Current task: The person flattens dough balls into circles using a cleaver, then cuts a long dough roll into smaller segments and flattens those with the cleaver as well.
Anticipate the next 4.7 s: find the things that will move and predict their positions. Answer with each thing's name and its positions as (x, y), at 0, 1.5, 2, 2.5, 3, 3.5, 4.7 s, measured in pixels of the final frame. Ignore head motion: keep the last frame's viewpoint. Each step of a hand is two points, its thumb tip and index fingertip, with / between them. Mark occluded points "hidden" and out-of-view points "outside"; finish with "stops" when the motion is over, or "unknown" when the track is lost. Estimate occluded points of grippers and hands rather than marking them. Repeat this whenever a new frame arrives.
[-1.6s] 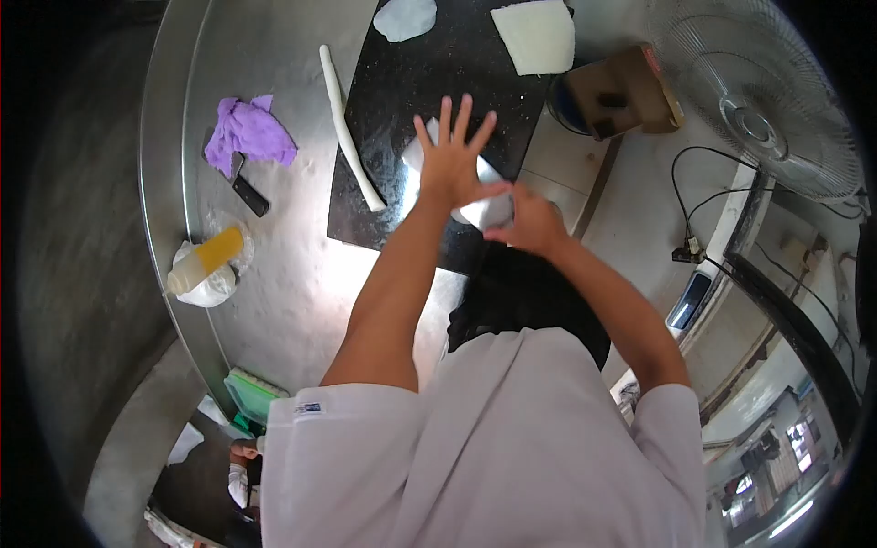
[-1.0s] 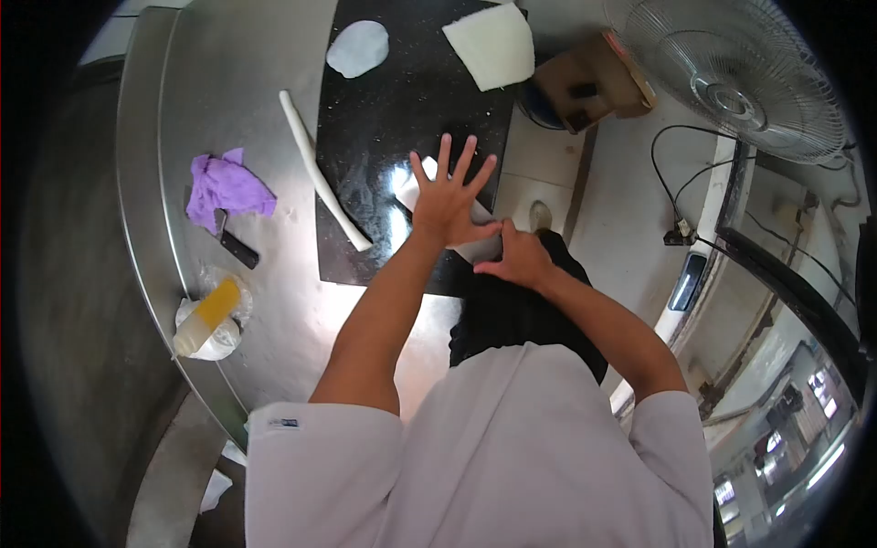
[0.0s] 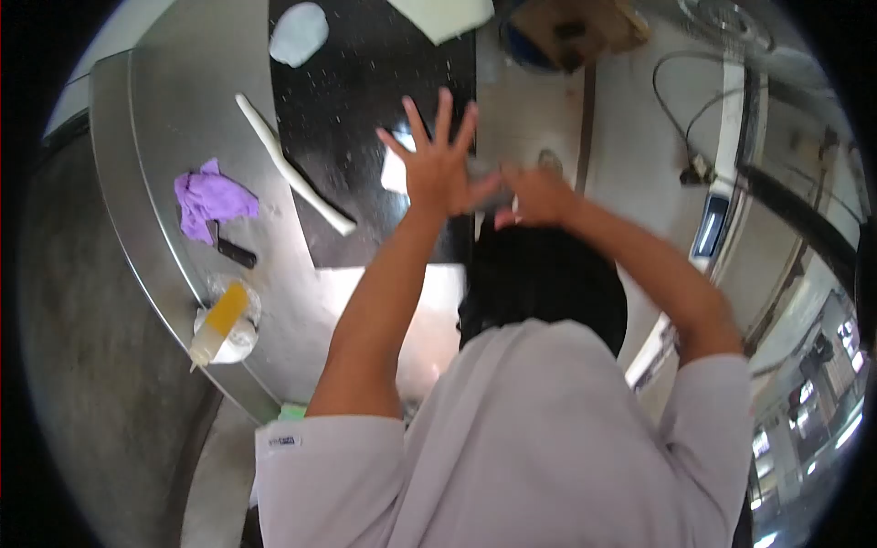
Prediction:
steel cleaver with green handle: (473, 185) (443, 131) (451, 148) (453, 126) (438, 128) (442, 124) (485, 120)
left hand: (496, 164)/(472, 98) (464, 108)/(401, 57) (480, 130)/(427, 68) (474, 102)/(417, 48) (457, 114)/(449, 49) (462, 121)/(446, 48) (434, 172)/(442, 156)
right hand: (495, 218)/(502, 164) (495, 151)/(475, 99) (497, 179)/(482, 120) (494, 158)/(480, 103) (464, 176)/(483, 122) (471, 172)/(482, 113) (519, 159)/(524, 136)

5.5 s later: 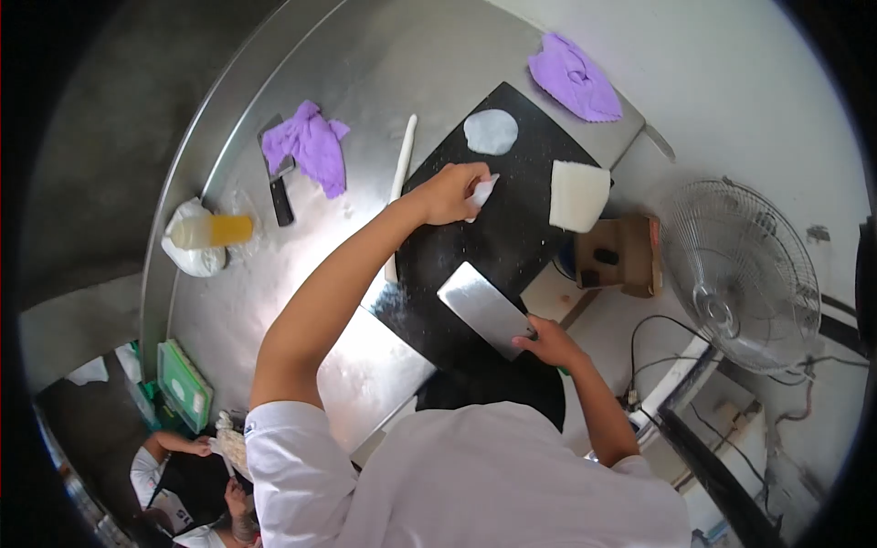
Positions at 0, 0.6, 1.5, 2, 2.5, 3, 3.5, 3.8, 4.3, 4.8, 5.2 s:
steel cleaver with green handle: (488, 311) (504, 271) (420, 253) (391, 269) (384, 317) (530, 334) (576, 365) (587, 337) (601, 219) (588, 203) (601, 210)
white dough piece: hidden hidden hidden (362, 298) (358, 386) (415, 349) (466, 314) stops
left hand: (471, 208)/(480, 189) (429, 163)/(421, 147) (383, 283)/(375, 275) (362, 299)/(354, 297) (359, 384)/(350, 382) (412, 344)/(412, 340) (464, 307)/(458, 259) (508, 286)/(492, 228) (518, 304)/(508, 249) (521, 310)/(502, 266) (519, 313)/(502, 268)
right hand: (514, 334)/(522, 320) (540, 293)/(543, 279) (466, 260)/(459, 238) (428, 280)/(421, 257) (418, 344)/(417, 328) (519, 377)/(532, 367) (556, 400)/(565, 399) (579, 371)/(582, 369) (597, 241)/(590, 254) (591, 226)/(591, 246) (600, 235)/(598, 257)

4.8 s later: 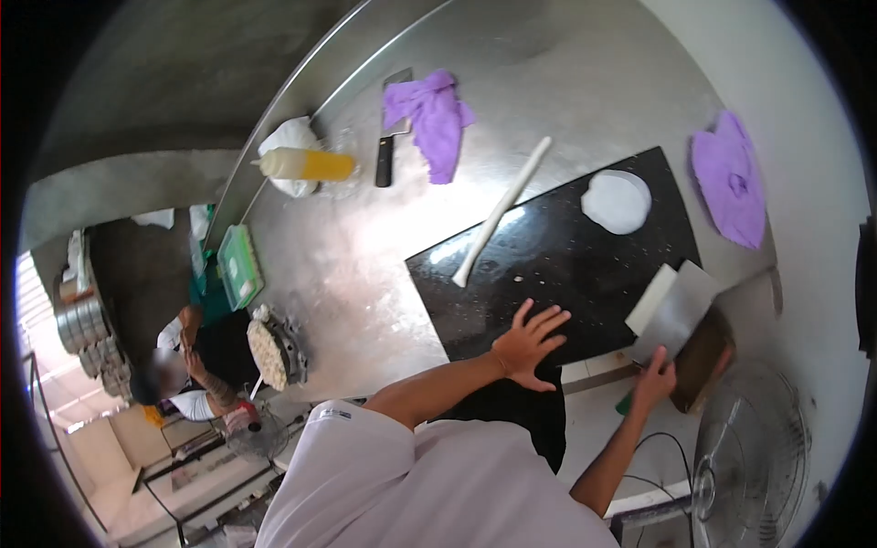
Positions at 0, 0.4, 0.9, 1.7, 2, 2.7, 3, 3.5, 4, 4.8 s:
steel cleaver with green handle: (674, 316) (680, 334) (558, 465) (508, 368) (537, 348) (514, 371) (551, 344) (547, 353) (533, 364) (561, 346)
left hand: (552, 384)/(560, 335) (547, 388)/(558, 340) (598, 343)/(602, 295) (533, 366)/(553, 326) (557, 349)/(592, 312) (535, 378)/(585, 356) (561, 358)/(610, 332) (558, 369)/(606, 344) (551, 374)/(590, 341) (583, 346)/(614, 308)
right hand: (662, 342)/(652, 357) (663, 358)/(650, 374) (537, 474)/(522, 478) (500, 392)/(532, 380) (525, 375)/(561, 367) (496, 379)/(538, 376) (508, 371)/(548, 365) (520, 378)/(560, 369) (510, 392)/(548, 380) (552, 379)/(594, 357)

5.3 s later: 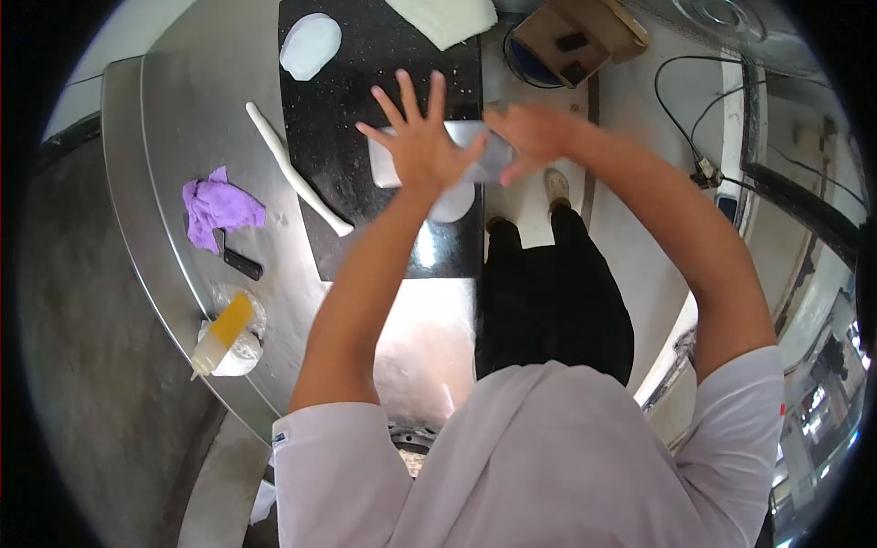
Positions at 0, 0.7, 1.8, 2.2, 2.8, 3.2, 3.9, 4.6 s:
steel cleaver with green handle: (463, 148) (462, 120) (455, 151) (433, 82) (556, 223) (413, 143) (482, 162) (455, 82)
white dough piece: (452, 200) (452, 200) (452, 200) (452, 200) (439, 204) (433, 220) (353, 160) (301, 56)
left hand: (483, 130)/(437, 69) (485, 96)/(432, 38) (480, 159)/(472, 85) (442, 100)/(419, 52) (443, 161)/(454, 161) (431, 194)/(442, 178) (331, 161)/(334, 156) (302, 79)/(285, 67)
right hand: (509, 181)/(495, 125) (500, 145)/(488, 92) (485, 193)/(492, 137) (457, 87)/(469, 54) (576, 271)/(584, 244) (474, 194)/(469, 156) (537, 175)/(529, 148) (515, 83)/(513, 67)

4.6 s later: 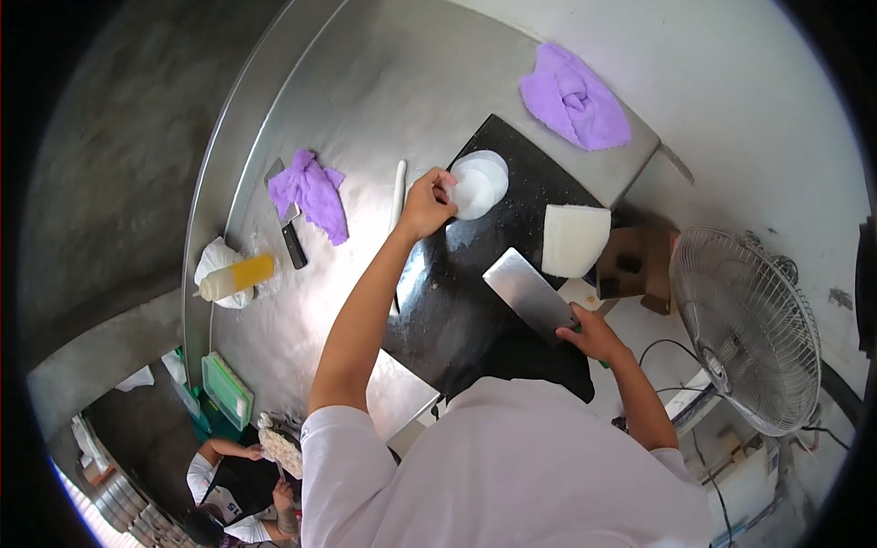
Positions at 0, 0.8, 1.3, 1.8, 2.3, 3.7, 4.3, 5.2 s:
steel cleaver with green handle: (530, 295) (526, 287) (536, 293) (542, 292) (545, 288) (488, 304) (491, 324) (408, 309)
long white dough roll: (397, 205) (397, 205) (397, 205) (397, 205) (397, 205) (397, 205) (397, 205) (398, 235)
stack of round dough wrappers: (485, 171) (485, 171) (483, 188) (483, 188) (490, 185) (279, 358) (223, 394) (223, 394)
left hand: (455, 204)/(453, 181) (472, 179)/(475, 141) (477, 175)/(482, 147) (490, 161)/(492, 148) (489, 171)/(489, 159) (255, 397)/(247, 394) (221, 424)/(220, 429) (387, 313)/(382, 307)
right hand: (558, 329)/(567, 313) (551, 317)/(554, 297) (562, 325)/(571, 309) (569, 325)/(575, 306) (569, 325)/(575, 311) (491, 338)/(502, 325) (491, 354)/(503, 338) (445, 328)/(444, 312)

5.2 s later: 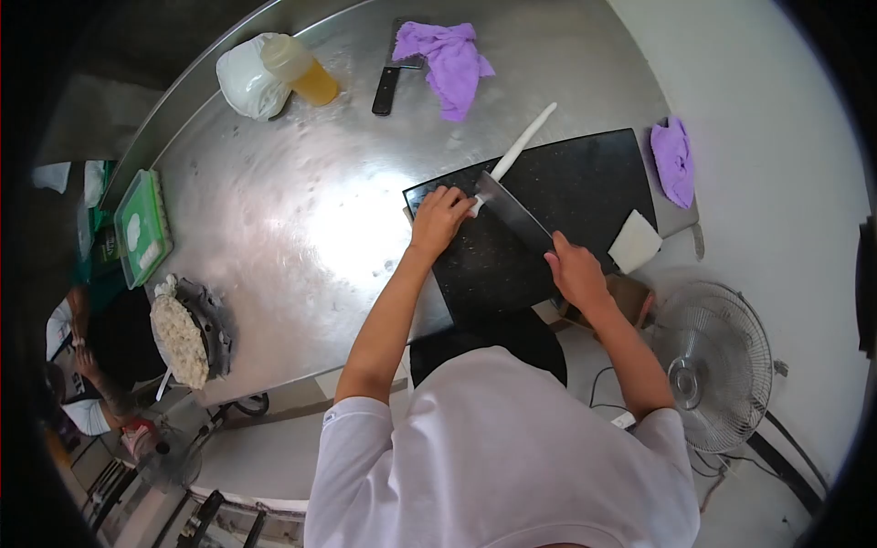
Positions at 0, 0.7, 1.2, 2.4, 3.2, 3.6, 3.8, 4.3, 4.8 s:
steel cleaver with green handle: (515, 215) (574, 268) (570, 339) (638, 243) (598, 344) (654, 296) (631, 254) (632, 278) (538, 403)
small white dough piece: hidden (501, 280) (512, 296) hidden (507, 293) stops
left hand: (470, 210)/(472, 201) (499, 276)/(507, 268) (507, 281)/(525, 260) (546, 309)/(545, 266) (534, 187)/(524, 173) (555, 287)/(559, 240) (556, 290)/(553, 249) (555, 293)/(553, 260) (570, 292)/(577, 261)
right hand: (550, 251)/(556, 235) (569, 312)/(581, 305) (552, 371)/(559, 369) (621, 262)/(619, 267) (575, 363)/(569, 370) (632, 314)/(628, 312) (624, 272)/(623, 274) (618, 295)/(611, 306) (521, 413)/(512, 421)

